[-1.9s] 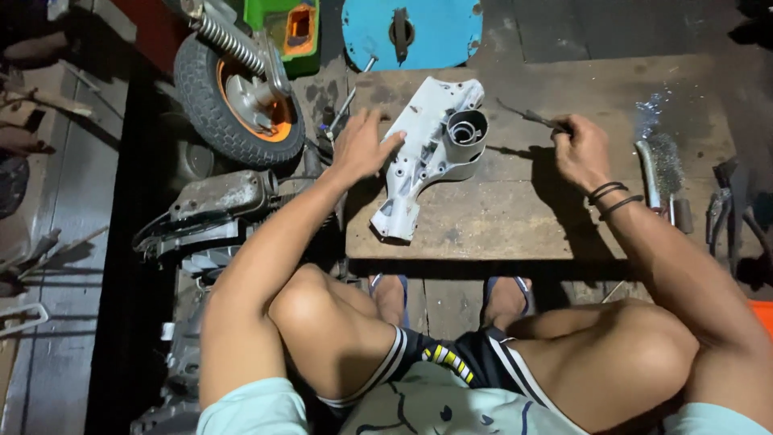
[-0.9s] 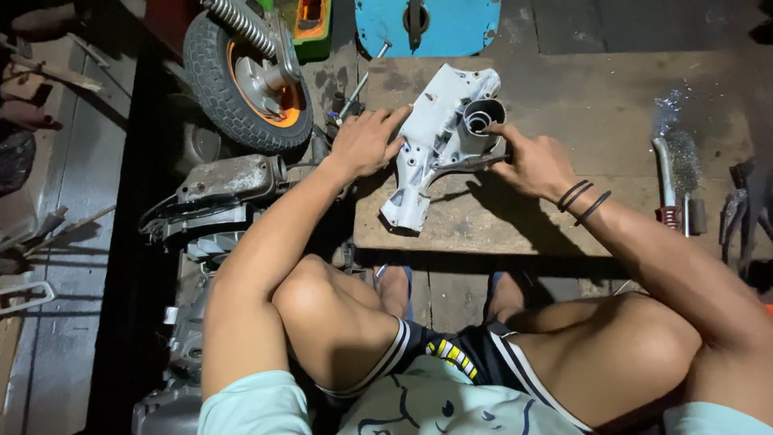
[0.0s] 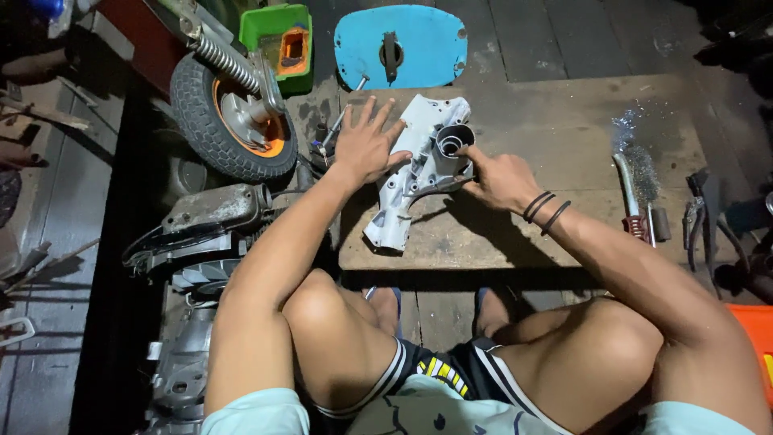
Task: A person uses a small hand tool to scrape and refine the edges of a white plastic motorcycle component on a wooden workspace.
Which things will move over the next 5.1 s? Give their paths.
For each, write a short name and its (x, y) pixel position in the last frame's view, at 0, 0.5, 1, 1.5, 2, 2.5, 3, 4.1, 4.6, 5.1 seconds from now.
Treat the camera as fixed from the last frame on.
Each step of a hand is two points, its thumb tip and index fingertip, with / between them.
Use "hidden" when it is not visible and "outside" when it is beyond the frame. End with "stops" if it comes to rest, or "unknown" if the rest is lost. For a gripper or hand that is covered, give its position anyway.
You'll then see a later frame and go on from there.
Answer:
white motorcycle handlebar housing: (419, 162) (418, 162) (418, 161) (419, 161) (419, 161) (420, 159) (418, 159) (414, 166) (420, 170) (474, 172)
dark metal scraper tool: (452, 184) (452, 186) (455, 187) (456, 188) (457, 188) (457, 187) (456, 188) (459, 196) (466, 189) (589, 108)
left hand: (410, 153)/(401, 124) (413, 152)/(398, 122) (405, 160)/(405, 131) (403, 164)/(402, 131) (403, 169)/(400, 130) (382, 163)/(399, 129) (379, 133)/(391, 115) (383, 146)/(372, 163) (410, 167)/(397, 146) (463, 186)/(461, 159)
right hand: (469, 186)/(465, 156) (469, 186)/(462, 153) (471, 186)/(462, 152) (471, 185)/(464, 152) (475, 187)/(465, 151) (475, 187)/(464, 150) (476, 187)/(463, 149) (480, 191)/(464, 152) (481, 184)/(471, 159) (585, 110)/(541, 126)

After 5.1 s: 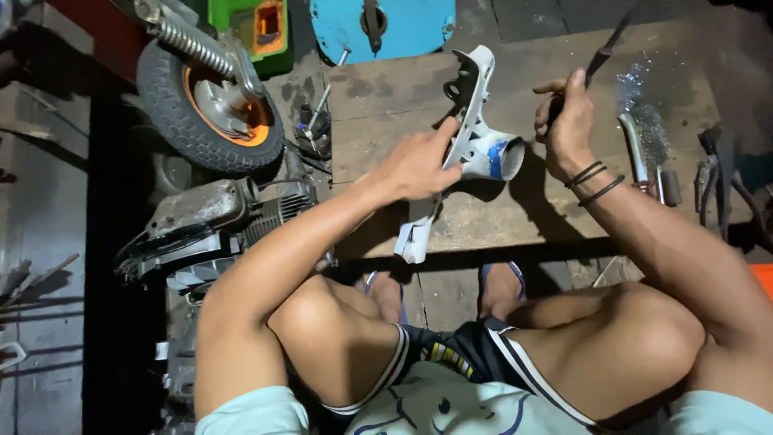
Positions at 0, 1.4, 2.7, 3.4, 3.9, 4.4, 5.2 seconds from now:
white motorcycle handlebar housing: (465, 151) (492, 165) (441, 121) (438, 134) (438, 137) (433, 170) (439, 177)
dark metal scraper tool: (589, 70) (541, 101) (632, 63) (523, 110) (588, 75) (528, 109) (523, 114)
left hand: (454, 166)/(451, 137) (432, 142)/(427, 132) (438, 119)/(421, 67) (434, 130)/(460, 101) (433, 131)/(469, 102) (430, 199)/(467, 159) (423, 226)/(465, 193)
right hand: (585, 73)/(536, 94) (531, 117)/(536, 107) (614, 70)/(609, 76) (518, 127)/(526, 132) (594, 78)/(566, 89) (509, 127)/(516, 128) (503, 134)/(508, 135)

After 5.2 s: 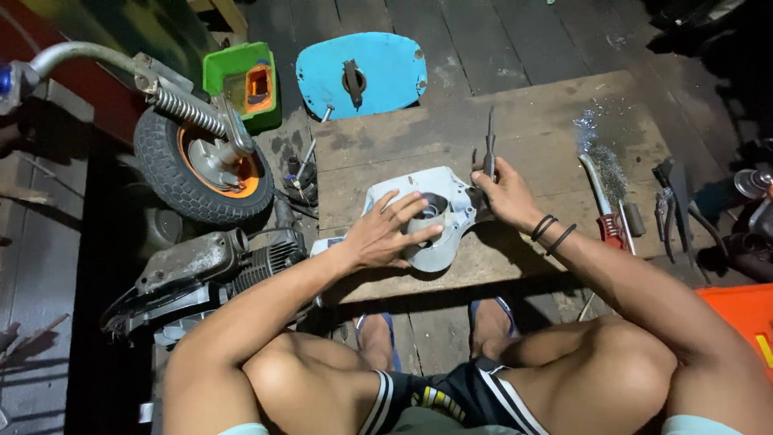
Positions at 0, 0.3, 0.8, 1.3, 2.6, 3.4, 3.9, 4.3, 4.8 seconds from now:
white motorcycle handlebar housing: (417, 217) (416, 216) (417, 205) (425, 186) (437, 132) (440, 140) (408, 165) (386, 178) (393, 177)
dark metal scraper tool: (489, 157) (495, 150) (523, 120) (524, 106) (517, 88) (566, 121) (513, 164) (503, 161) (504, 156)
left hand: (405, 264)/(441, 232) (408, 260)/(440, 230) (423, 234)/(431, 164) (406, 224)/(445, 159) (471, 187)/(457, 126) (449, 176)/(473, 121) (399, 184)/(431, 152) (380, 191)/(401, 163) (414, 196)/(417, 156)
right hand: (473, 176)/(478, 176) (481, 164)/(477, 163) (495, 147)/(501, 130) (497, 116)/(481, 108) (491, 95)/(474, 96) (534, 132)/(538, 132) (477, 183)/(483, 174) (465, 179)/(472, 179) (468, 177)/(473, 171)

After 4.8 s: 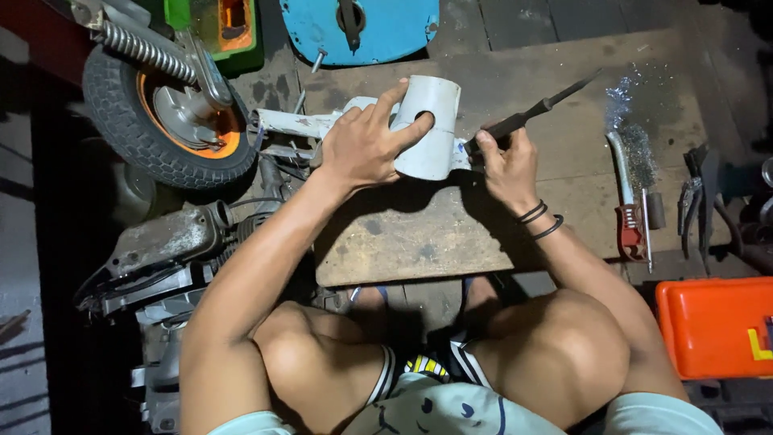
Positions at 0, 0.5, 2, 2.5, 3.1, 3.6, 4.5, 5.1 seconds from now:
dark metal scraper tool: (529, 114) (519, 101) (526, 127) (532, 128) (522, 133) (510, 111) (532, 123) (528, 123)
left hand: (424, 156)/(430, 110) (442, 190)/(435, 118) (454, 197)/(456, 133) stops
right hand: (486, 136)/(492, 129) (479, 133)/(486, 125) (480, 154)/(482, 148) (486, 150)/(487, 152) (478, 150)/(483, 155) (479, 144)/(481, 144) (479, 147)/(481, 155) (482, 149)/(485, 159)

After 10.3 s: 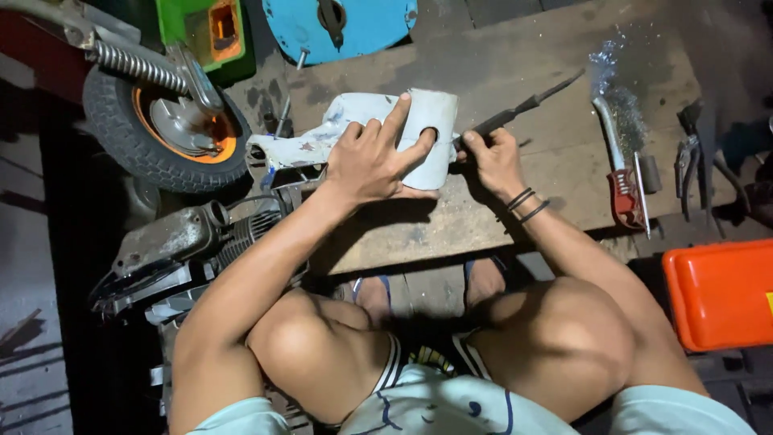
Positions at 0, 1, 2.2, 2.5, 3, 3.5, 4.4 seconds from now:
dark metal scraper tool: (517, 110) (519, 110) (518, 112) (522, 135) (524, 128) (519, 122) (522, 118)

